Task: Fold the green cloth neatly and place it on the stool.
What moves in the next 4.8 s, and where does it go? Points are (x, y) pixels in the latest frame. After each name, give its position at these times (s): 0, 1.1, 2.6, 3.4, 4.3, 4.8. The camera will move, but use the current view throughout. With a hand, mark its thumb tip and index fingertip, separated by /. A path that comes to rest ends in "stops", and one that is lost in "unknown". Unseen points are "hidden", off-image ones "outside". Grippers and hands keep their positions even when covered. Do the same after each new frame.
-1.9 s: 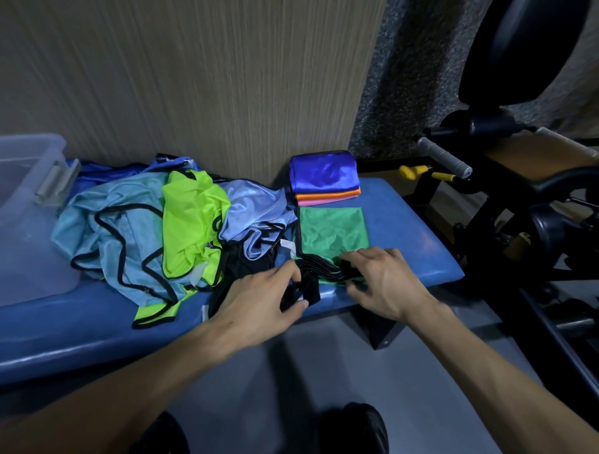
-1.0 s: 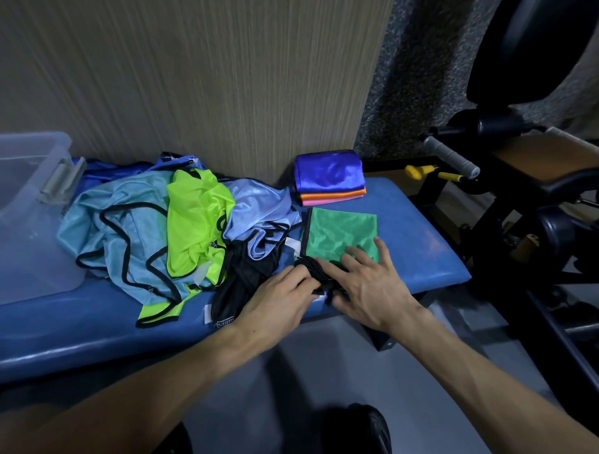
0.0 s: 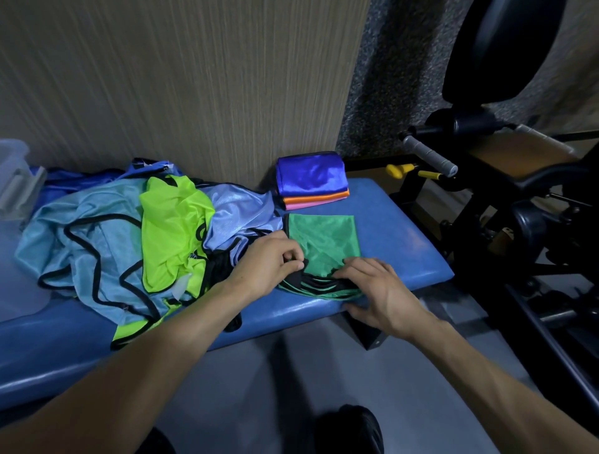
green cloth with black trim: (323, 253) (327, 258) (326, 259) (334, 259) (326, 212) (308, 161)
left hand: (301, 265)/(300, 264) (303, 254)/(289, 271) (301, 253)/(310, 235) (310, 259)/(312, 231) (306, 199)/(306, 195) (288, 149)/(275, 140)
right hand: (346, 311)/(335, 279) (351, 252)/(358, 271) (343, 234)/(366, 236) (349, 227)/(359, 241) (350, 179)/(359, 182) (332, 143)/(338, 142)

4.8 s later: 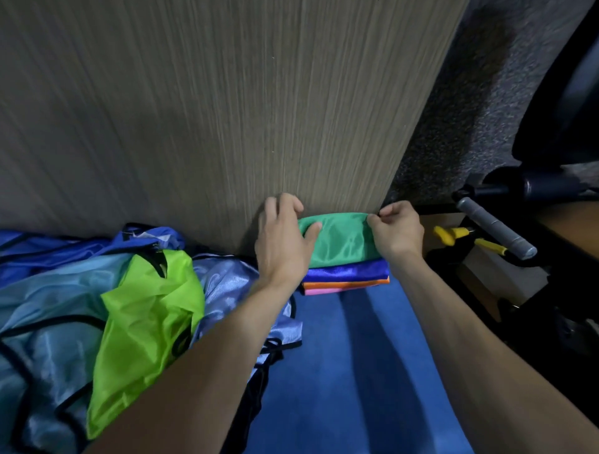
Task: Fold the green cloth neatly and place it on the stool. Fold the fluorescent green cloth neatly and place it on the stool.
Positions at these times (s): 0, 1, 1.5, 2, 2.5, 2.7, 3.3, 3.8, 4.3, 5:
left hand: (315, 223)/(300, 212) (333, 254)/(326, 231) (337, 280)/(335, 234) (325, 280)/(332, 231) (325, 283)/(332, 227) (316, 285)/(322, 231) (216, 302)/(219, 253) (210, 326)/(216, 278) (346, 278)/(348, 234) (340, 278)/(337, 238)
right hand: (373, 215)/(381, 215) (348, 244)/(344, 229) (345, 273)/(347, 225) (342, 284)/(349, 225) (335, 288)/(348, 228) (329, 286)/(343, 224) (295, 296)/(306, 228) (302, 312)/(315, 246) (342, 253)/(352, 217) (339, 255)/(349, 231)

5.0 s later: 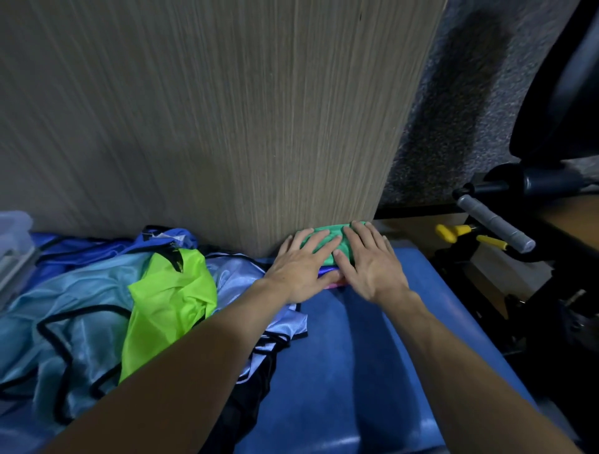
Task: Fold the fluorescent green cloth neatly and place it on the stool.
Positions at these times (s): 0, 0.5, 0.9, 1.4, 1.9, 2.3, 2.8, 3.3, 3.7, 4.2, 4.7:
fluorescent green vest: (168, 304) (168, 304) (168, 304) (104, 338) (179, 268) (207, 250) (301, 327) (299, 352) (253, 334) (258, 361) (271, 360)
left hand: (340, 271)/(337, 234) (272, 266)/(281, 226) (198, 317)/(193, 280) (49, 263)/(47, 255) (134, 132)/(133, 140) (63, 73)/(66, 76) (225, 189)/(219, 196) (256, 323)/(256, 302) (112, 232)/(125, 230) (253, 330)/(221, 288) (249, 262)/(248, 262)
right hand: (338, 249)/(348, 227) (340, 253)/(348, 223) (254, 301)/(267, 262) (154, 388)/(192, 296) (154, 349)/(193, 285) (286, 264)/(280, 251) (391, 308)/(373, 305) (329, 354)/(334, 317) (348, 304)/(347, 309) (328, 317)/(330, 320) (341, 326)/(342, 333)

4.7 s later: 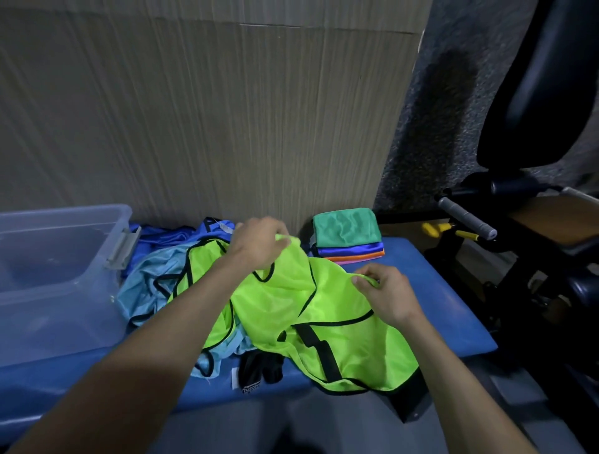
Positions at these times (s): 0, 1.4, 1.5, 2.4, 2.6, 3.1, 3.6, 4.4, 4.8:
fluorescent green vest: (304, 304) (262, 283) (257, 282) (241, 286) (239, 285) (243, 284) (262, 289) (240, 282) (246, 261)
left hand: (288, 236)/(286, 237) (163, 152)/(173, 154) (154, 152)/(161, 153) (124, 173)/(137, 160) (124, 174)/(137, 161) (118, 156)/(124, 154) (147, 187)/(151, 160) (249, 106)/(264, 119) (262, 85)/(287, 98)
right hand: (353, 277)/(354, 281) (248, 292)/(263, 287) (249, 287)/(280, 290) (234, 306)/(239, 288) (230, 301)/(243, 294) (250, 278)/(274, 288) (281, 230)/(285, 232) (316, 306)/(332, 301) (257, 312)/(283, 287)

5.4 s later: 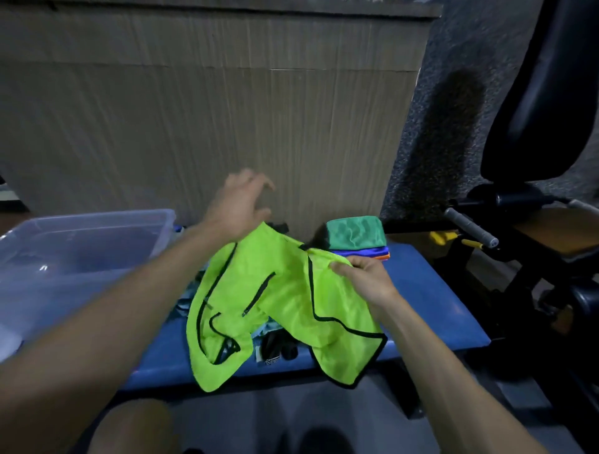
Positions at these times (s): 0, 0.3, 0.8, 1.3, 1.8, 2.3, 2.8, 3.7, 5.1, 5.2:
fluorescent green vest: (285, 295) (283, 285) (261, 297) (292, 314) (287, 307) (272, 309) (283, 309) (291, 306) (286, 278) (285, 272)
left hand: (267, 215)/(269, 195) (308, 302)/(285, 294) (243, 199)/(244, 186) (318, 264)/(332, 237) (300, 235)/(309, 236) (289, 230)/(294, 235) (287, 220)/(306, 221) (314, 215)/(313, 221) (321, 134)/(315, 146) (312, 114)/(308, 124)
right hand: (327, 265)/(336, 276) (317, 268)/(317, 273) (333, 269)/(323, 268) (336, 238)/(325, 233) (296, 262)/(308, 245) (293, 243)/(299, 241) (324, 207)/(308, 213) (333, 225)/(331, 222) (322, 203)/(343, 230) (331, 199)/(362, 231)

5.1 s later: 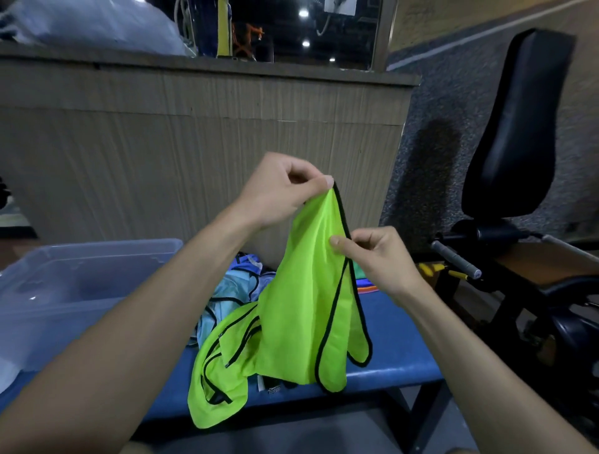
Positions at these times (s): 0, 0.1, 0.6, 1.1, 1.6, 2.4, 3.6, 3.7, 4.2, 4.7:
fluorescent green vest: (298, 304) (297, 299) (286, 281) (291, 265) (307, 285) (305, 315) (307, 315) (305, 333) (308, 368) (298, 353)
left hand: (329, 181)/(324, 191) (322, 166)/(318, 173) (245, 126)/(244, 131) (193, 101)/(198, 97) (187, 131)/(188, 123) (208, 184)/(210, 188) (204, 212)/(214, 199) (220, 218)/(216, 208) (306, 228)/(306, 220) (302, 233)/(303, 219)
right hand: (329, 237)/(346, 261) (336, 235)/(363, 262) (358, 262)/(363, 279) (408, 181)/(416, 181) (428, 153)/(434, 150) (423, 194)/(417, 199) (425, 212)/(419, 227) (408, 218)/(399, 234) (307, 219)/(310, 233) (320, 209)/(331, 231)

